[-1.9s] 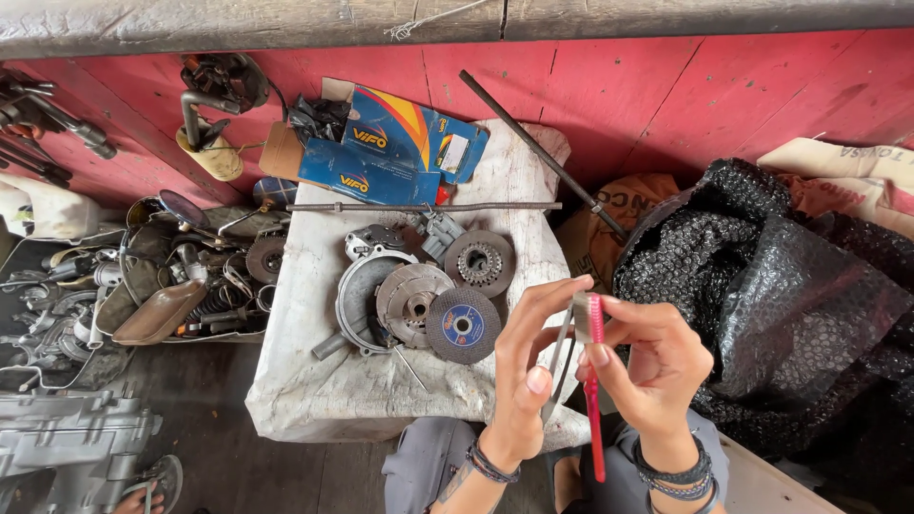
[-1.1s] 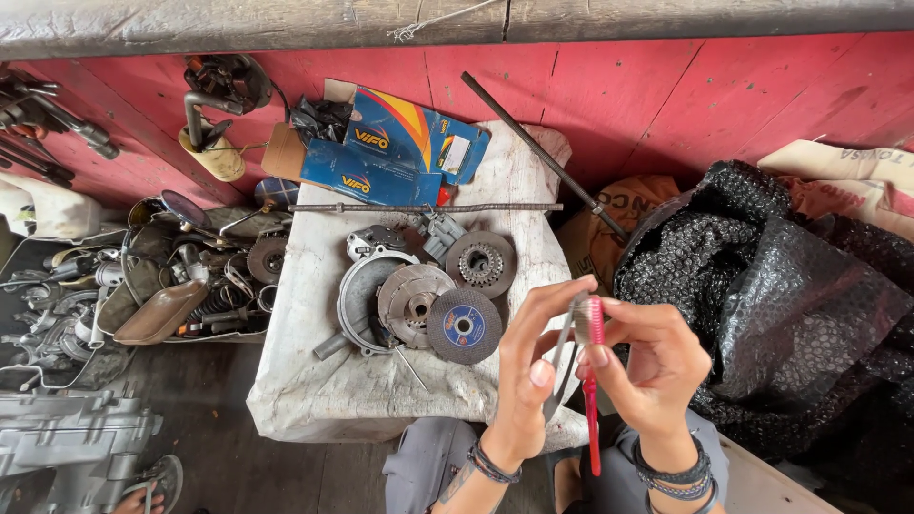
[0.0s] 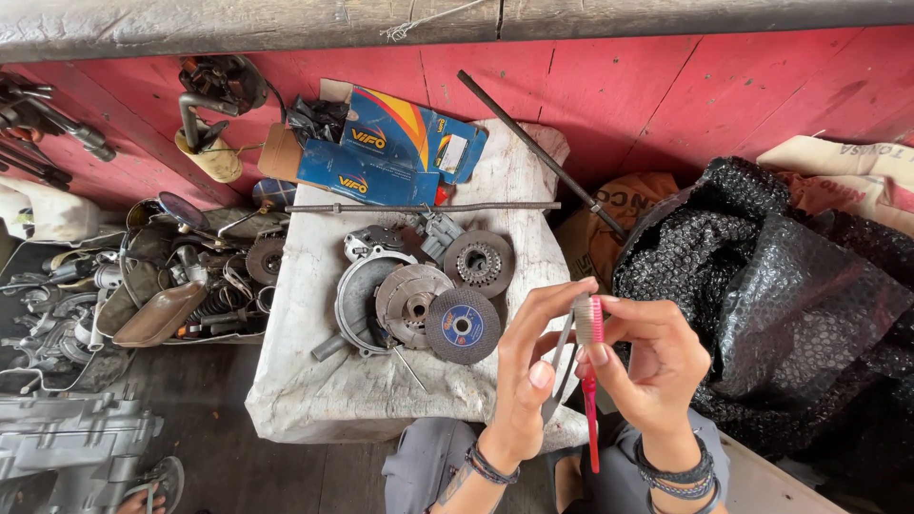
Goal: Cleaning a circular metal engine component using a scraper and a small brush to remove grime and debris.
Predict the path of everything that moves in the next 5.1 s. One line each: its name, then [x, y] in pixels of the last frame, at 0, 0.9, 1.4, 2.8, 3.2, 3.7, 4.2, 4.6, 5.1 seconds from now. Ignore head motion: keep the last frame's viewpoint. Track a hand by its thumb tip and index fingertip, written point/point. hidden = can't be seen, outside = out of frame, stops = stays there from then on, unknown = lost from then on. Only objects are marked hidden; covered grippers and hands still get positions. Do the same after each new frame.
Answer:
grooved metal ring plate: [561, 357] [556, 355] [553, 354] [560, 350] [487, 330] [487, 341] [498, 347] [486, 345] [490, 346]
red toothbrush: [591, 377] [585, 401] [581, 413] [587, 419] [584, 431] [595, 413] [597, 400] [590, 426] [591, 425]
left hand: [544, 363]/[595, 290] [534, 360]/[585, 288] [527, 359]/[577, 285] [533, 343]/[581, 284] [430, 340]/[485, 256] [428, 362]/[488, 271] [432, 367]/[503, 274] [419, 366]/[494, 276] [419, 358]/[498, 273]
right hand: [593, 339]/[606, 305] [581, 364]/[592, 330] [571, 376]/[574, 342] [570, 385]/[570, 355] [540, 391]/[527, 368] [561, 365]/[552, 341] [572, 351]/[568, 324] [552, 386]/[538, 365] [554, 381]/[541, 361]

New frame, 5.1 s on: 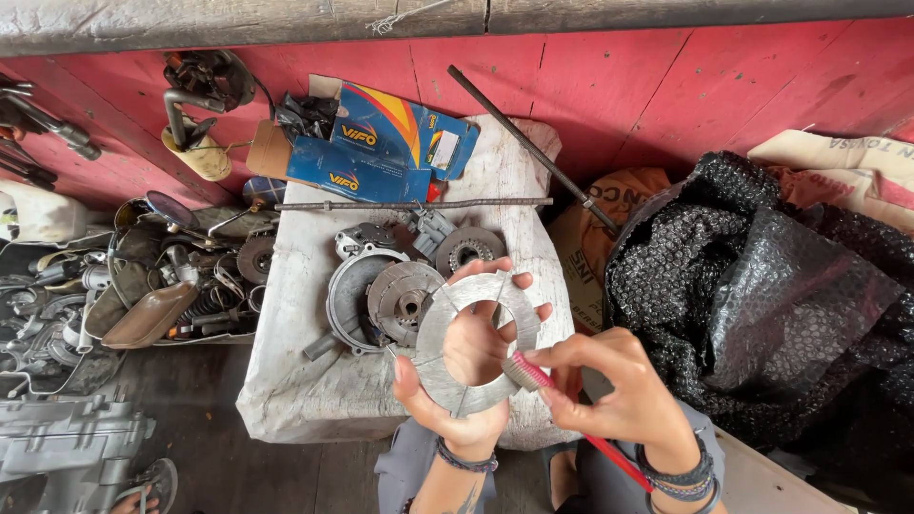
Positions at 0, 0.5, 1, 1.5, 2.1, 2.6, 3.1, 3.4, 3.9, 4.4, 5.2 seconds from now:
grooved metal ring plate: [477, 343] [475, 346] [504, 354] [493, 348] [498, 349] [485, 349] [493, 354] [487, 354] [478, 353] [465, 353] [464, 352]
red toothbrush: [580, 420] [581, 397] [574, 391] [556, 402] [552, 390] [553, 402] [550, 382] [551, 382] [549, 387] [550, 372] [550, 338]
left hand: [405, 355]/[486, 269] [408, 369]/[478, 274] [455, 379]/[509, 283] [452, 382]/[496, 281] [459, 381]/[505, 282] [441, 383]/[488, 282] [451, 389]/[498, 285] [444, 389]/[492, 285] [433, 393]/[483, 286] [408, 397]/[468, 283] [401, 381]/[469, 284]
right hand: [544, 377]/[530, 356] [551, 346]/[552, 323] [557, 336]/[560, 307] [540, 353]/[545, 320] [540, 347]/[550, 311] [536, 358]/[542, 323] [540, 339]/[550, 296] [541, 340]/[546, 301] [536, 349]/[538, 308] [536, 349]/[522, 309] [552, 342]/[551, 338]

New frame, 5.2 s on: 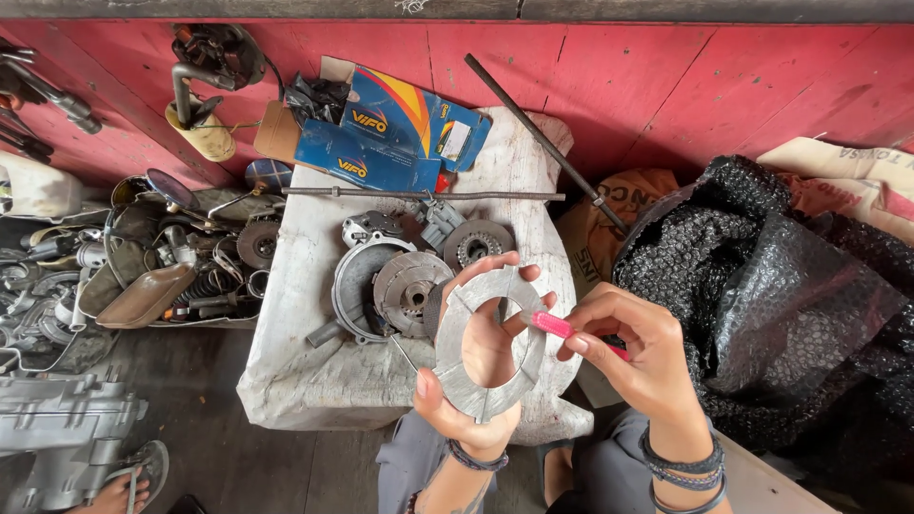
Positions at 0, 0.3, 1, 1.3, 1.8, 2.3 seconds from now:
grooved metal ring plate: [490, 343] [501, 344] [523, 353] [522, 350] [513, 347] [513, 316]
red toothbrush: [568, 333] [588, 314] [627, 316] [628, 313] [631, 312] [610, 308]
left hand: [427, 369]/[495, 274] [436, 366]/[511, 273] [463, 372]/[547, 282] [459, 372]/[543, 283] [448, 361]/[532, 276] [439, 297]/[526, 242]
right hand: [571, 337]/[568, 333] [589, 317]/[587, 320] [599, 328]/[604, 337] [596, 327]/[602, 336] [600, 322]/[601, 331] [607, 297]/[602, 312]

